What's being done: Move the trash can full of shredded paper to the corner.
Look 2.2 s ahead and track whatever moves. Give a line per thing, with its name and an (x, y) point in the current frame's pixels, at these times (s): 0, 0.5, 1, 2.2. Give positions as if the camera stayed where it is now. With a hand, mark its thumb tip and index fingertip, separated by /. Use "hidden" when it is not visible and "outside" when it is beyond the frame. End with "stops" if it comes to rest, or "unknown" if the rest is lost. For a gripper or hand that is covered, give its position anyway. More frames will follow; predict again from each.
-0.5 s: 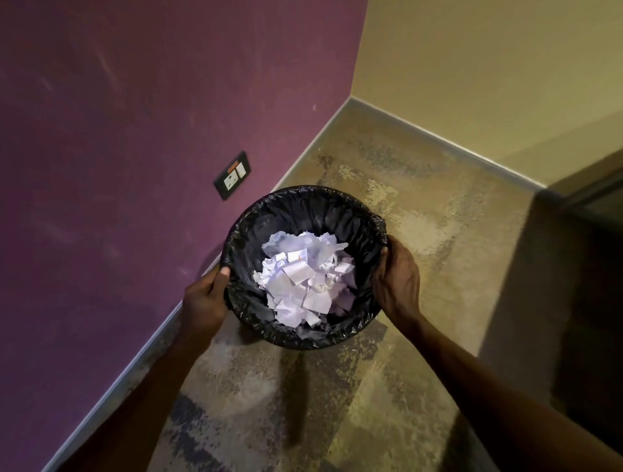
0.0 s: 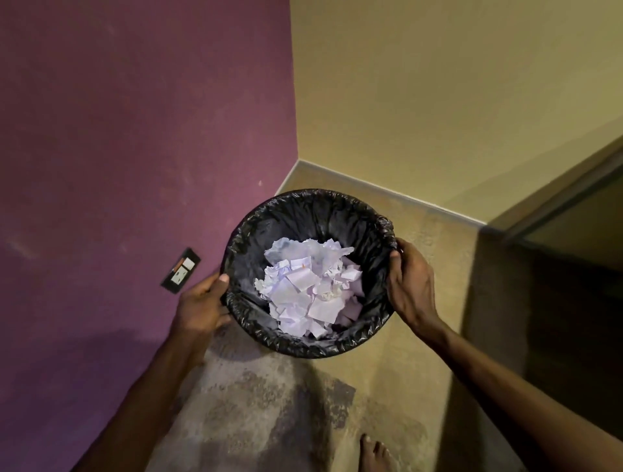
black-lined trash can with shredded paper: (310, 273) (320, 187) (316, 162) (316, 154)
left hand: (227, 276)/(235, 274) (261, 192)/(265, 186) (281, 176)/(280, 170) (283, 169)/(278, 172)
right hand: (397, 252)/(391, 240) (380, 194)/(374, 168) (358, 167)/(356, 150) (348, 147)/(357, 134)

